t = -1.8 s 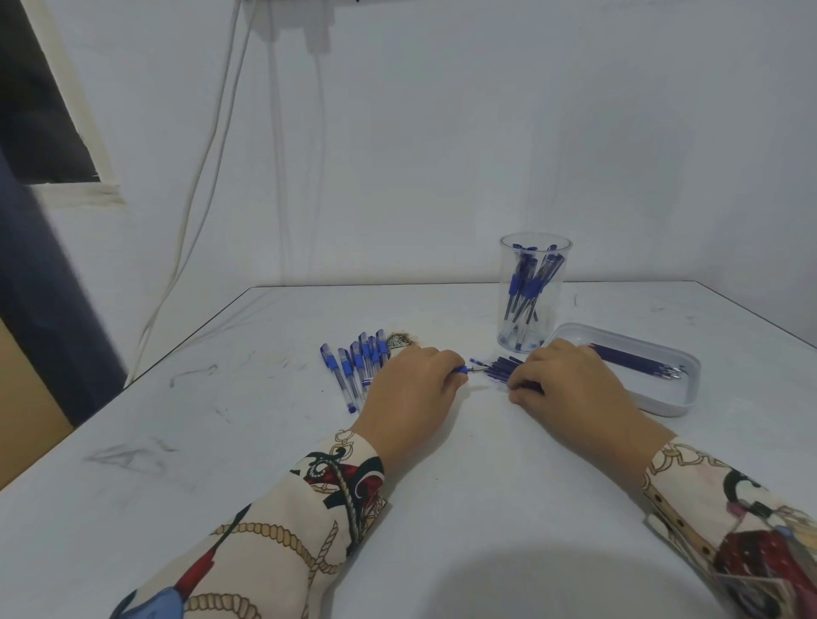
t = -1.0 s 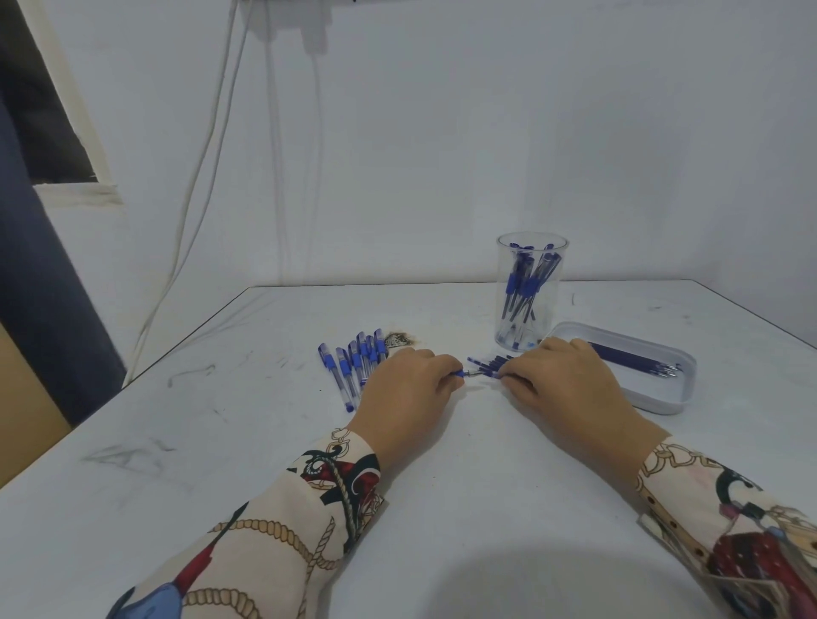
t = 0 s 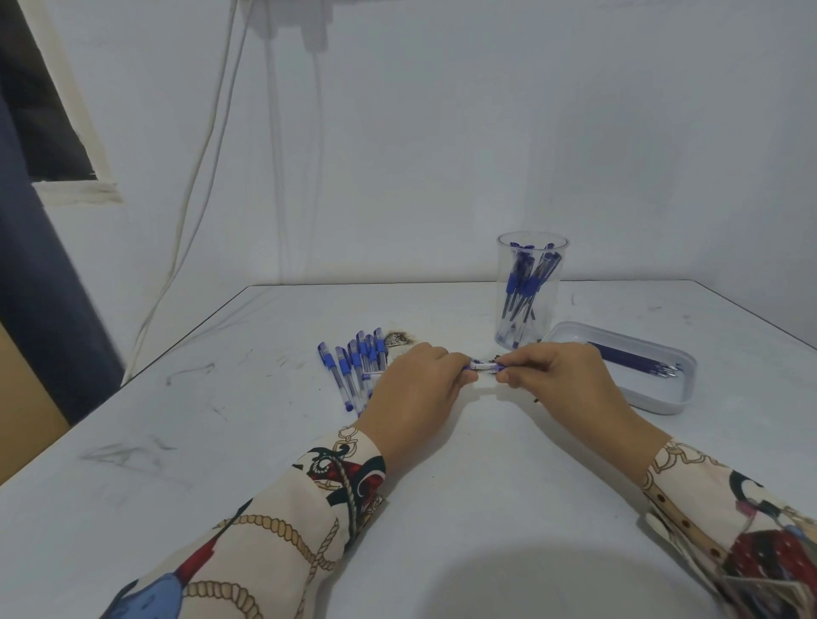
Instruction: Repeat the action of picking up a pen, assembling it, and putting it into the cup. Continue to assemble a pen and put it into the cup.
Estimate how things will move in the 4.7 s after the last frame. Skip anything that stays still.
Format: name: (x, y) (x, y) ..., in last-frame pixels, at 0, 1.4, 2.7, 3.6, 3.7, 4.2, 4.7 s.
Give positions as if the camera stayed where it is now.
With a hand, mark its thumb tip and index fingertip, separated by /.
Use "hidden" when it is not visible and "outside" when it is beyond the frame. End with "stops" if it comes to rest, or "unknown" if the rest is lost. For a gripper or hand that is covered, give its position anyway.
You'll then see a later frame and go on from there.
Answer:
clear pen with blue grip: (437, 370) (478, 189) hidden hidden hidden hidden hidden
clear pen with blue grip: (382, 354) hidden hidden (445, 361) (449, 376) (430, 389) (425, 387)
pen cap with blue clip: (485, 366) (467, 151) hidden hidden hidden hidden hidden
pen cap with blue clip: (378, 336) hidden hidden (483, 345) (494, 366) (485, 384) (482, 381)
left hand: (478, 365)/(468, 359) (463, 169)/(469, 131) (414, 284)/(416, 281) (444, 355)/(422, 373) (452, 369)/(437, 377) (480, 381)/(480, 385) (476, 381)/(467, 369)
right hand: (500, 372)/(493, 361) (518, 298)/(568, 256) (511, 308)/(560, 269) (510, 360)/(501, 326) (504, 370)/(493, 335) (492, 393)/(480, 385) (498, 387)/(486, 379)

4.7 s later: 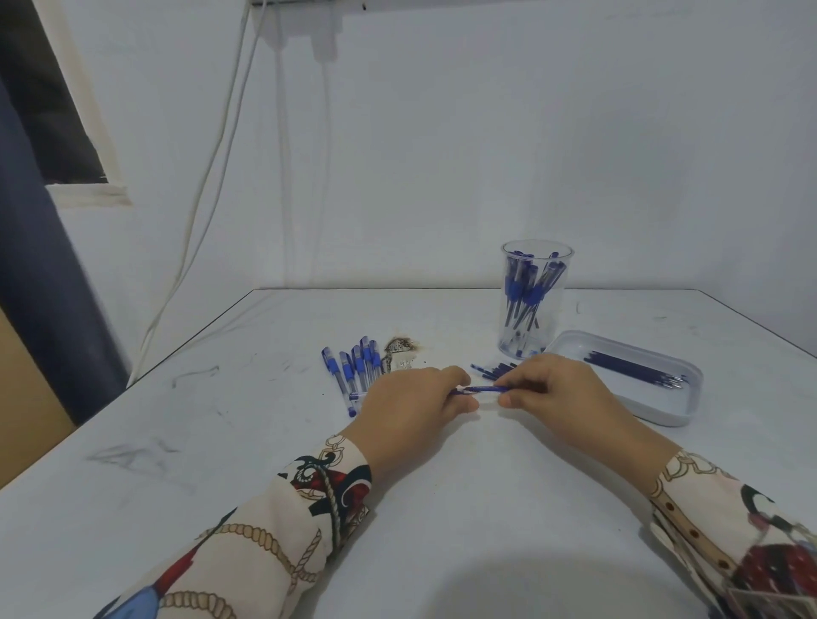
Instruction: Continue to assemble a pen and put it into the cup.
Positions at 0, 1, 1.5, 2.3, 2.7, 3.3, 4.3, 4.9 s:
clear pen with blue grip: (428, 394) (437, 394) (439, 391) (436, 391) (436, 391) (416, 385) (403, 383) (405, 386)
pen cap with blue clip: (485, 389) hidden hidden hidden hidden (506, 391) stops
small silver pen tip: hidden hidden (491, 389) (493, 390) hidden hidden hidden (511, 402)
blue ink refill: hidden hidden hidden (484, 390) (487, 389) (485, 375) (503, 373) (513, 380)
left hand: (479, 389)/(470, 377) (469, 386)/(472, 379) (472, 381)/(471, 378) (470, 380)/(472, 375) (472, 381)/(473, 380) (447, 372)/(467, 359) (418, 366)/(462, 347) (427, 371)/(471, 355)
right hand: (501, 395)/(489, 387) (482, 394)/(475, 393) (484, 384)/(479, 388) (486, 395)/(482, 383) (490, 381)/(487, 384) (518, 367)/(501, 365) (512, 394)/(495, 384) (509, 368)/(499, 357)

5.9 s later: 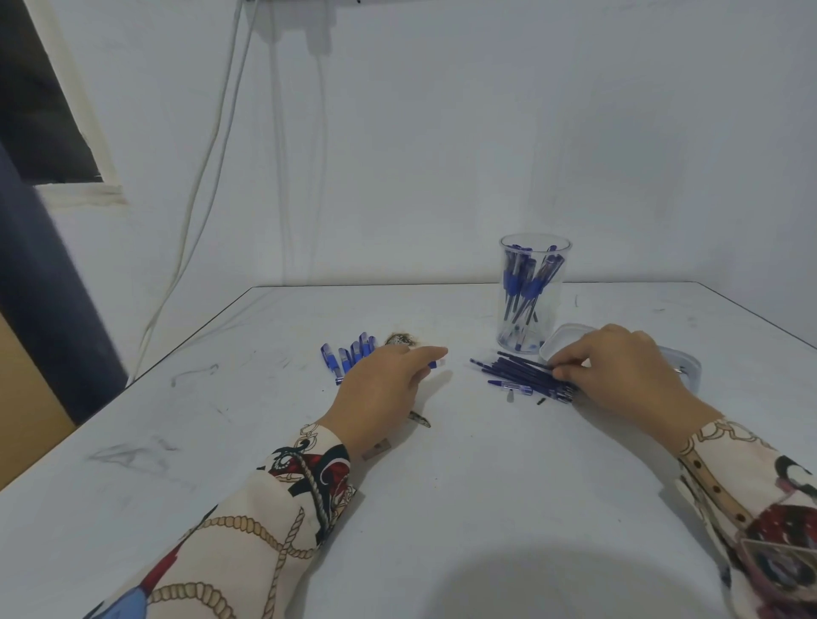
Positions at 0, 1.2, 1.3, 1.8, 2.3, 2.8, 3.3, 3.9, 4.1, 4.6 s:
clear pen with blue grip: (398, 375) (411, 379) (411, 379) (415, 382) (416, 378) stops
blue ink refill: hidden (623, 364) (622, 364) (620, 368) (543, 344) (527, 357) stops
left hand: (420, 362)/(443, 342) (436, 366)/(445, 361) (437, 366)/(445, 360) (441, 368)/(451, 360) (441, 364)/(451, 353) (443, 363)/(459, 348) (446, 365)/(464, 350) (442, 362)/(457, 349) (441, 361)/(456, 347) (446, 365)/(462, 351)
right hand: (553, 356)/(541, 351) (618, 363)/(623, 373) (621, 364)/(627, 376) (622, 367)/(619, 370) (556, 350)/(539, 343) (542, 362)/(525, 356) (544, 358)/(528, 353) stops

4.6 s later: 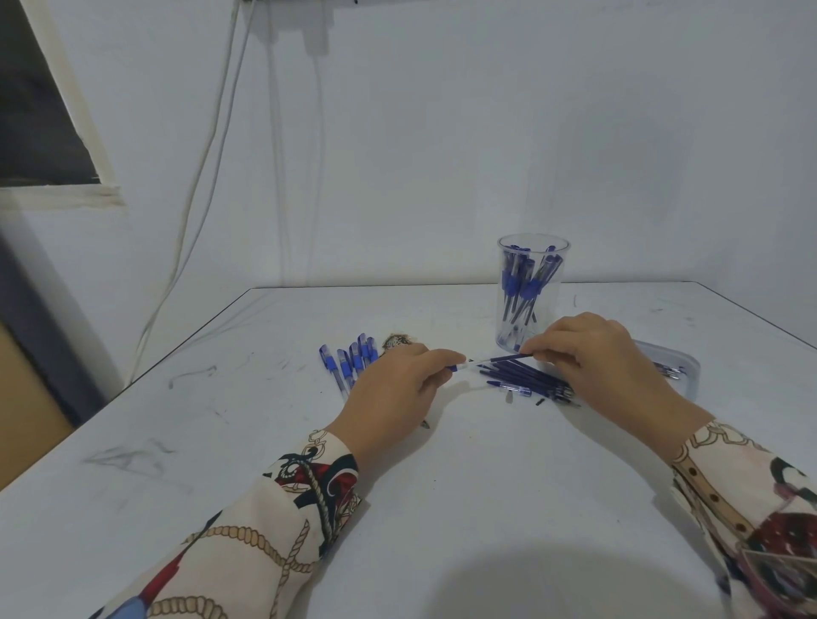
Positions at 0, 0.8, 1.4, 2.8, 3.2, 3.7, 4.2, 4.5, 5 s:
clear pen with blue grip: (419, 378) (437, 386) (427, 383) (435, 385) (436, 383) (438, 384) (437, 384) (438, 386) (423, 380)
small silver pen tip: (509, 397) (507, 396) (505, 395) (484, 373) (488, 368) (488, 370) (486, 369) (486, 375) (471, 368)
blue ink refill: (527, 355) (483, 378) hidden hidden hidden hidden hidden hidden hidden
left hand: (445, 366)/(460, 352) (469, 374)/(474, 364) (456, 369)/(461, 360) (464, 370)/(468, 361) (467, 371)/(471, 361) (470, 372)/(473, 363) (470, 373)/(473, 362) (470, 375)/(473, 364) (454, 365)/(457, 358)
right hand: (544, 354)/(526, 352) (498, 387)/(491, 372) (497, 382)/(489, 379) (487, 371)/(482, 366) (492, 361)/(489, 366) (489, 355)/(486, 378) (486, 359)/(485, 375) (483, 367)/(484, 374) (507, 375)/(498, 368)

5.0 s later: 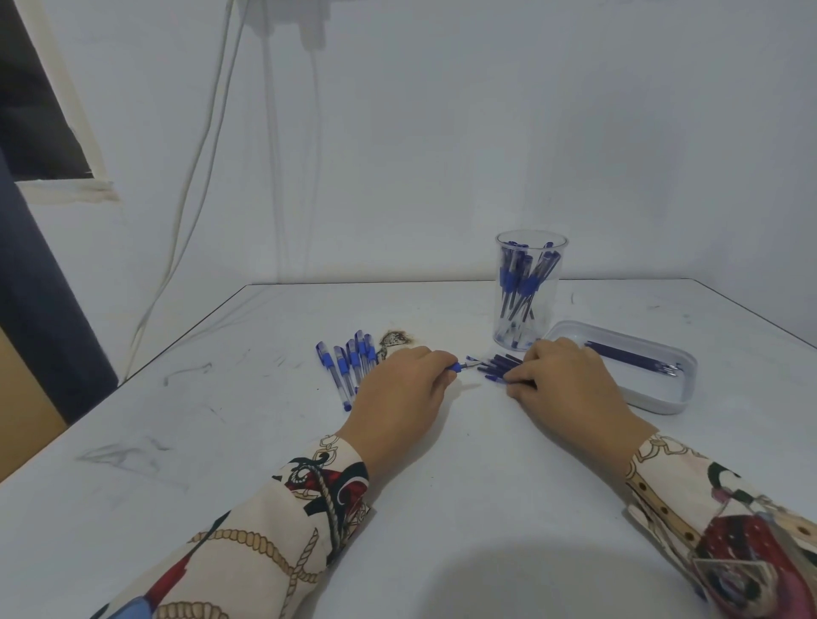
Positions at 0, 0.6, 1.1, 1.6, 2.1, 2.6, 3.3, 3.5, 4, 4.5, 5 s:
clear pen with blue grip: (420, 376) (419, 379) (412, 374) (412, 374) (413, 375) (417, 379) (429, 382) (430, 383) (433, 381) (437, 381) (458, 352)
pen cap with blue clip: (500, 380) (501, 382) (491, 396) (511, 381) (513, 374) (504, 371) (480, 369) (476, 370) (478, 368) (479, 371) (501, 342)
left hand: (452, 362)/(455, 355) (449, 366)/(455, 356) (441, 360)/(444, 353) (442, 360)/(445, 354) (444, 359)/(448, 355) (449, 360)/(454, 351) (462, 367)/(462, 347) (463, 367)/(461, 351) (463, 368)/(459, 351) (465, 368)/(462, 353) (481, 359)/(464, 341)
right hand: (504, 372)/(495, 365) (496, 366)/(489, 364) (493, 394)/(481, 382) (520, 373)/(508, 367) (519, 371)/(514, 362) (505, 363)/(497, 354) (487, 372)/(480, 352) (487, 369)/(481, 361) (491, 369)/(481, 358) (488, 371)/(480, 359) (505, 338)/(503, 331)

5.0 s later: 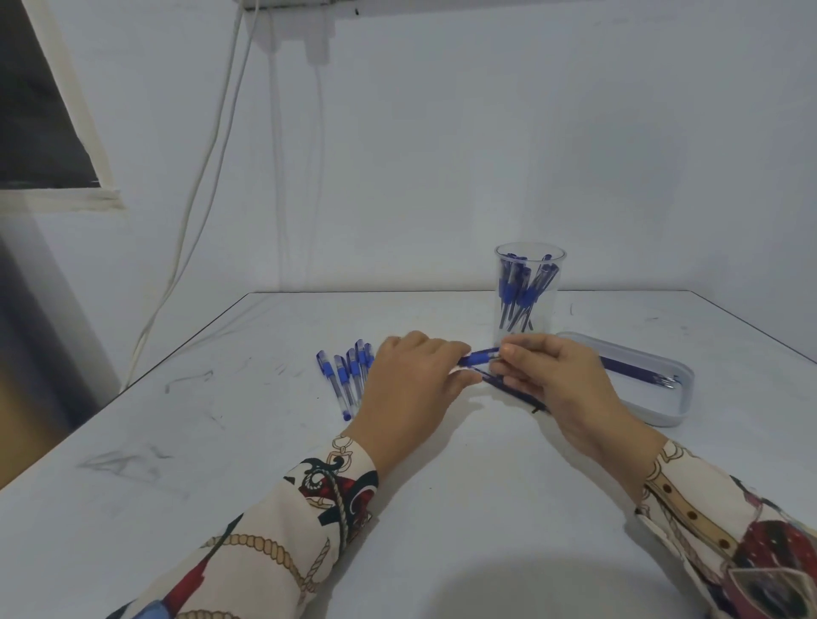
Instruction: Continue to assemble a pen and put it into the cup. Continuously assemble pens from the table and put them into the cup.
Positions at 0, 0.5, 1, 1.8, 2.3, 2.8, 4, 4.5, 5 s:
clear pen with blue grip: (457, 362) (579, 217) (526, 285) hidden hidden hidden hidden hidden hidden
clear pen with blue grip: (370, 362) (370, 362) (370, 362) (377, 363) (381, 363) (452, 392) (427, 394) (412, 385) (430, 390)
pen cap with blue clip: (499, 352) (612, 190) (542, 258) hidden hidden hidden hidden hidden hidden
pen cap with blue clip: (368, 350) (368, 350) (368, 350) (385, 346) (396, 343) (500, 388) (485, 393) (490, 382) hidden
left hand: (479, 369)/(463, 351) (532, 304)/(486, 258) (534, 299)/(502, 263) (375, 357)/(360, 368) (388, 348)/(376, 364) (467, 386)/(476, 368) (472, 391)/(463, 385) (442, 370)/(446, 372) (460, 382)/(468, 378)
right hand: (503, 348)/(501, 342) (619, 185)/(613, 167) (544, 242)/(538, 257) (491, 389)/(480, 384) (495, 392)/(484, 388) (498, 391)/(484, 376) (497, 395)/(485, 382) (493, 377)/(492, 371) (478, 388)/(470, 382)

